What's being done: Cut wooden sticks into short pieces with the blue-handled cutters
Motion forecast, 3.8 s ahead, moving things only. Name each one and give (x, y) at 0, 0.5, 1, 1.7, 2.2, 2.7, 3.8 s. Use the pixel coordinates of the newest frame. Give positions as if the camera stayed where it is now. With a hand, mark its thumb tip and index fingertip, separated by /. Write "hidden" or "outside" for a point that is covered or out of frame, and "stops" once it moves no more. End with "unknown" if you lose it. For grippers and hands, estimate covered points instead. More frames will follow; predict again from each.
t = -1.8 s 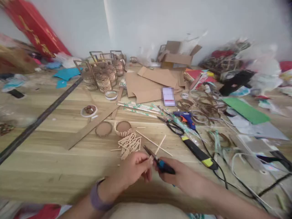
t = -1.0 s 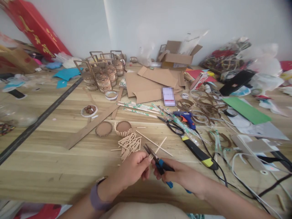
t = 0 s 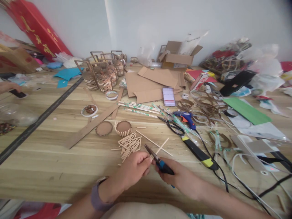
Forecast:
blue-handled cutters: (161, 164) (171, 157) (155, 148) (150, 144) (148, 143) (156, 147) (151, 154)
long wooden stick: (160, 150) (149, 141) (151, 150) (158, 144) (158, 144) (149, 153) (148, 144)
bunch of short wooden stick pieces: (151, 158) (141, 149) hidden hidden hidden (140, 147) (143, 154)
left hand: (152, 158)/(147, 170) (142, 148)/(143, 156) (142, 154)/(144, 160) (136, 153)/(139, 154) (136, 153)/(138, 153) (143, 145)/(141, 154) (152, 149)/(149, 154)
right hand: (163, 178)/(159, 174) (165, 163)/(166, 166) (153, 150)/(154, 148) (148, 146)/(151, 145) (146, 146)/(150, 145) (152, 150)/(153, 151) (145, 160)/(145, 137)

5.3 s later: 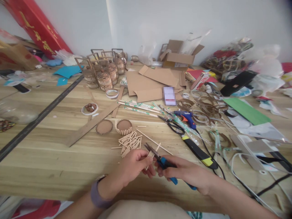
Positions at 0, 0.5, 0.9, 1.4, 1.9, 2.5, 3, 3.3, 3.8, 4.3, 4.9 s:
blue-handled cutters: (163, 162) (162, 162) (162, 163) (161, 163) (161, 163) (161, 160) (159, 148) (156, 148) (150, 143) (160, 143) (155, 145)
long wooden stick: (156, 151) (157, 152) (157, 153) (154, 152) (155, 152) (155, 151) (152, 152) (149, 151) hidden hidden hidden
bunch of short wooden stick pieces: (151, 156) (151, 156) (151, 157) (149, 156) (150, 155) (150, 153) hidden hidden hidden (139, 144) (145, 154)
left hand: (158, 156)/(155, 165) (159, 157)/(156, 168) (158, 158)/(153, 170) (154, 156)/(151, 166) (154, 154)/(148, 166) (154, 152)/(148, 164) (149, 154)/(151, 160) (145, 153)/(146, 157) (136, 154)/(140, 152) (143, 144)/(142, 153) (153, 151)/(151, 157)
right hand: (165, 174)/(158, 172) (164, 175)/(159, 173) (163, 175)/(161, 172) (162, 174)/(157, 172) (162, 175)/(157, 171) (159, 173)/(155, 168) (158, 152)/(155, 147) (156, 151)/(156, 151) (149, 147)/(150, 145) (154, 149)/(157, 151) (149, 152)/(150, 147)

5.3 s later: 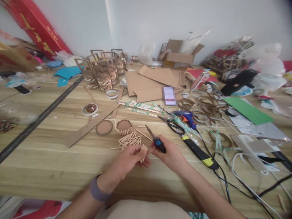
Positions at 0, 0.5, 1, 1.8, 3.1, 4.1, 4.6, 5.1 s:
blue-handled cutters: (157, 142) (156, 141) (158, 139) (160, 135) (162, 163) stops
long wooden stick: (146, 136) (145, 136) (154, 140) (144, 130) (155, 141) (159, 144) stops
bunch of short wooden stick pieces: (143, 153) (134, 144) (132, 138) hidden hidden hidden hidden hidden
left hand: (150, 150)/(148, 158) (137, 143)/(136, 152) (132, 139)/(136, 140) (149, 142)/(151, 151) (156, 156)/(157, 166) (158, 158)/(158, 170) (156, 159)/(155, 167) (155, 156)/(156, 168)
right hand: (150, 149)/(153, 146) (159, 146)/(156, 144) (158, 144)/(157, 145) (149, 140)/(152, 137) (162, 174)/(157, 172) (163, 178)/(159, 174) (160, 174)/(159, 173) (160, 176)/(156, 172)

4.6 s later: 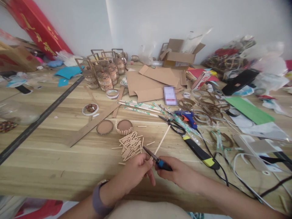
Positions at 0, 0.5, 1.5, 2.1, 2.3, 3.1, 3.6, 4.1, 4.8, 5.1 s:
blue-handled cutters: (160, 162) (161, 163) (165, 152) (153, 145) (151, 144) (155, 145) (156, 139) (152, 145) (163, 160) (162, 160)
long wooden stick: (161, 144) (161, 144) (160, 135) (165, 141) (165, 140) (161, 136) (144, 133) (145, 130) (156, 144) (157, 145)
left hand: (157, 159)/(156, 167) (156, 156)/(157, 168) (146, 150)/(145, 161) (140, 152)/(141, 155) (139, 151)/(141, 156) (156, 145)/(154, 154) (149, 135)/(148, 141) (153, 140)/(153, 144) (157, 154)/(155, 164) (157, 155)/(156, 167)
right hand: (161, 175)/(160, 173) (161, 176)/(156, 172) (163, 153)/(158, 146) (152, 148)/(154, 148) (149, 145)/(152, 145) (154, 150)/(144, 134) (147, 145)/(148, 126) (147, 151)/(148, 131) (163, 172)/(159, 169) (161, 172)/(158, 170)

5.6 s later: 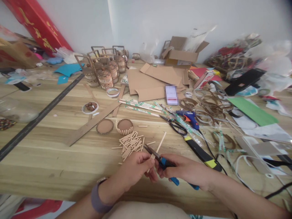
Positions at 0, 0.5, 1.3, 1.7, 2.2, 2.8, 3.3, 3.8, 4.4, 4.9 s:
blue-handled cutters: (163, 162) (163, 163) (162, 163) (162, 163) (168, 161) (157, 146) (155, 144) (164, 143) (161, 149) (158, 151)
long wooden stick: (159, 147) (160, 147) (159, 148) (159, 148) (150, 138) (152, 148) (149, 146) (157, 150) (152, 157) (150, 162)
left hand: (159, 157)/(158, 169) (160, 157)/(158, 170) (158, 156)/(154, 167) (156, 156)/(156, 168) (145, 148)/(144, 158) (142, 154)/(143, 157) (145, 152)/(144, 159) (150, 155)/(146, 170) (157, 150)/(154, 158) (157, 155)/(154, 164)
right hand: (164, 176)/(159, 173) (165, 176)/(162, 172) (163, 176)/(158, 173) (165, 176)/(160, 172) (166, 170)/(164, 170) (154, 148)/(156, 146) (151, 148)/(155, 148) (156, 146)/(160, 148) (158, 154)/(150, 145) (153, 155)/(146, 143)

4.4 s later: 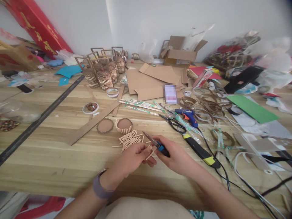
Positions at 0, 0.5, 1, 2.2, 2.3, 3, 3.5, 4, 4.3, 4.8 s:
blue-handled cutters: (160, 147) (156, 148) (151, 150) (163, 160) (163, 160) (161, 159) (161, 161) (162, 160) (172, 148) (160, 148)
long wooden stick: (151, 154) (148, 159) (151, 140) (157, 151) (157, 151) (156, 151) (156, 151) (155, 146) (150, 146) (153, 150)
left hand: (155, 147)/(152, 155) (155, 152)/(153, 161) (154, 150)/(155, 149) (160, 156)/(157, 166) (160, 156)/(157, 167) (155, 154)/(151, 166) (153, 153)/(148, 167) (151, 147)/(149, 159) (146, 149)/(142, 159) (147, 151)/(147, 155)
right hand: (157, 152)/(149, 142) (152, 152)/(144, 140) (148, 157)/(145, 137) (164, 171)/(160, 170) (164, 171)/(160, 170) (161, 170)/(159, 168) (161, 172)/(158, 169) (160, 170)/(156, 166) (165, 151)/(162, 145) (158, 149)/(159, 150)

